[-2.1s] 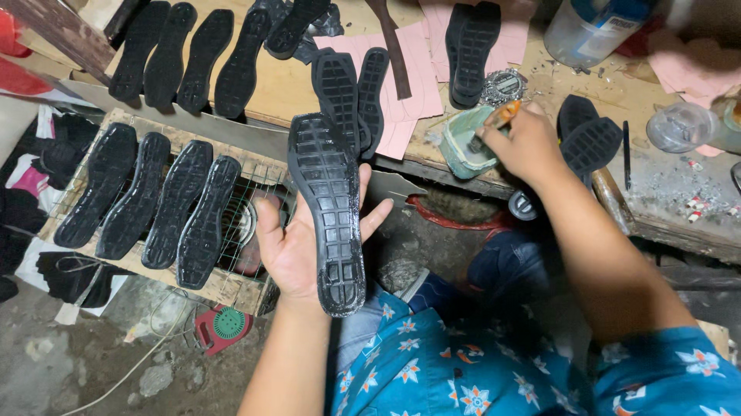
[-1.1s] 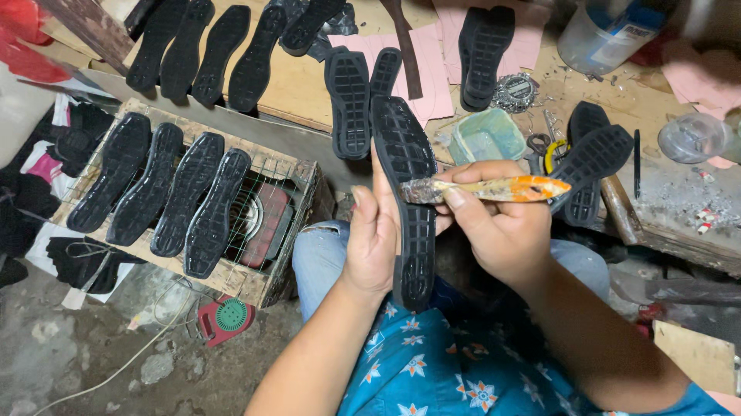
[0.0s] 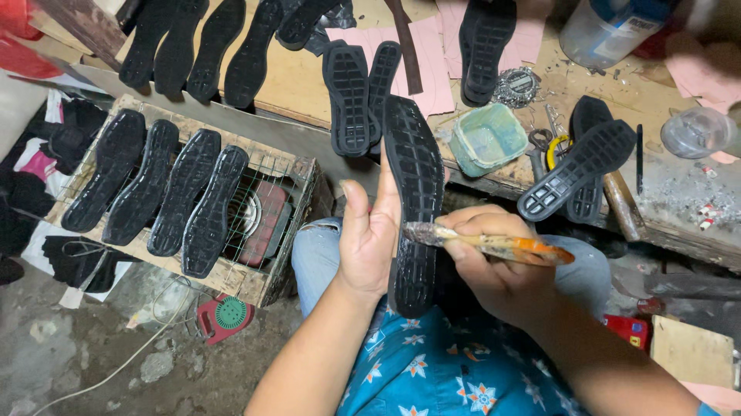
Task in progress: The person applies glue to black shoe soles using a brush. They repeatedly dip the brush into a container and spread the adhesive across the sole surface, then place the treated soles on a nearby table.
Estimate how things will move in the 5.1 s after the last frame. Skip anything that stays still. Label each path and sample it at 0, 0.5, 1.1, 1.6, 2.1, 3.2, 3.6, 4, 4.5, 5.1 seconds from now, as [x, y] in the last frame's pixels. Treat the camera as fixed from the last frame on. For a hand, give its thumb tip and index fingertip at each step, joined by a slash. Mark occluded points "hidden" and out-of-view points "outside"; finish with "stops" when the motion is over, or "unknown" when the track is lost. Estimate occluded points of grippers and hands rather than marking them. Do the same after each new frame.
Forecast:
black rubber shoe sole: [417, 202] [433, 224] [426, 235] [421, 250] [408, 255] [394, 194] [390, 190] [386, 181] [372, 167] [360, 175]
orange-handled glue brush: [489, 244] [522, 188] [513, 194] [537, 153] [566, 159] [434, 303] [451, 297] [451, 317] [438, 303] [456, 276]
left hand: [341, 184]/[398, 134] [356, 197]/[430, 158] [351, 197]/[428, 164] [344, 216]/[425, 186] [333, 227]/[411, 192] [327, 166]/[394, 137] [319, 160]/[390, 129] [313, 149]/[381, 113] [292, 139]/[364, 101] [283, 154]/[351, 109]
right hand: [456, 245]/[464, 228] [484, 187]/[499, 171] [472, 195]/[486, 180] [500, 154]/[515, 143] [522, 159]/[537, 146] [423, 303]/[422, 294] [424, 300]/[427, 279] [421, 309]/[408, 287] [430, 314]/[417, 296] [430, 287]/[431, 266]

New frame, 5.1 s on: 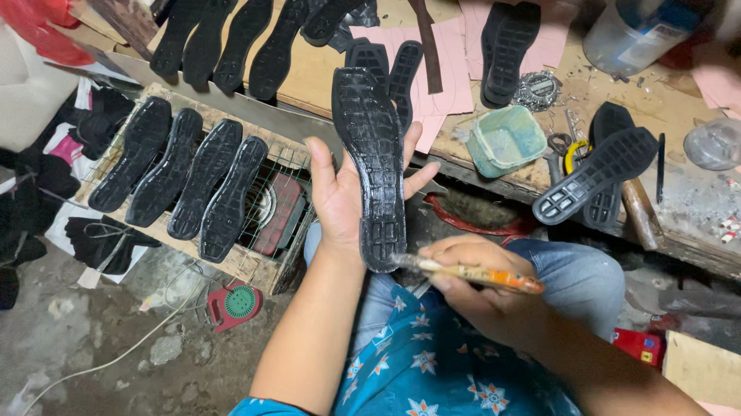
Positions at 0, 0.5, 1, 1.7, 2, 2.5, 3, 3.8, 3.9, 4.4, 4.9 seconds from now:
black rubber shoe sole: [377, 168] [400, 191] [382, 201] [373, 218] [383, 215] [401, 217] [404, 218] [408, 241] [408, 243] [411, 253] [417, 255]
orange-handled glue brush: [468, 272] [508, 209] [533, 242] [517, 125] [562, 129] [499, 227] [498, 215] [517, 205] [527, 183] [558, 162] [542, 157]
left hand: [304, 143]/[372, 103] [327, 171]/[410, 141] [300, 187]/[392, 149] [308, 194]/[374, 155] [320, 185]/[391, 157] [346, 183]/[418, 166] [348, 184]/[417, 168] [347, 209]/[426, 195] [347, 211]/[426, 194] [353, 219]/[434, 208] [364, 224]/[438, 208]
right hand: [441, 282]/[444, 260] [473, 217]/[477, 199] [505, 240]/[512, 226] [497, 133]/[509, 121] [551, 122]/[544, 121] [469, 228]/[471, 212] [476, 222]/[476, 206] [494, 210]/[498, 193] [499, 189]/[503, 173] [517, 166]/[525, 153] [513, 160]/[522, 146]

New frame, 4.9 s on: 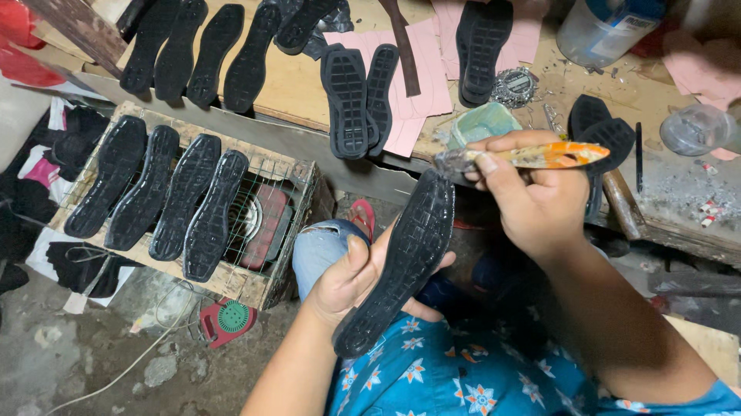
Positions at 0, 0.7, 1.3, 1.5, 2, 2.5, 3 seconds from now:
black rubber shoe sole: [404, 263] [396, 261] [394, 258] [388, 249] [383, 207] [369, 175] [368, 186]
orange-handled glue brush: [521, 157] [455, 252] [520, 177] [526, 191] [482, 247] [475, 318] [483, 320]
left hand: [348, 236]/[423, 213] [343, 233]/[417, 213] [342, 239]/[408, 205] [331, 227]/[400, 201] [312, 174]/[391, 151] [288, 143]/[360, 106] [299, 147]/[357, 119]
right hand: [493, 161]/[501, 147] [437, 252]/[440, 231] [489, 179]/[498, 167] [490, 188]/[503, 172] [456, 254]/[456, 233] [444, 322]/[435, 299] [444, 317]/[435, 309]

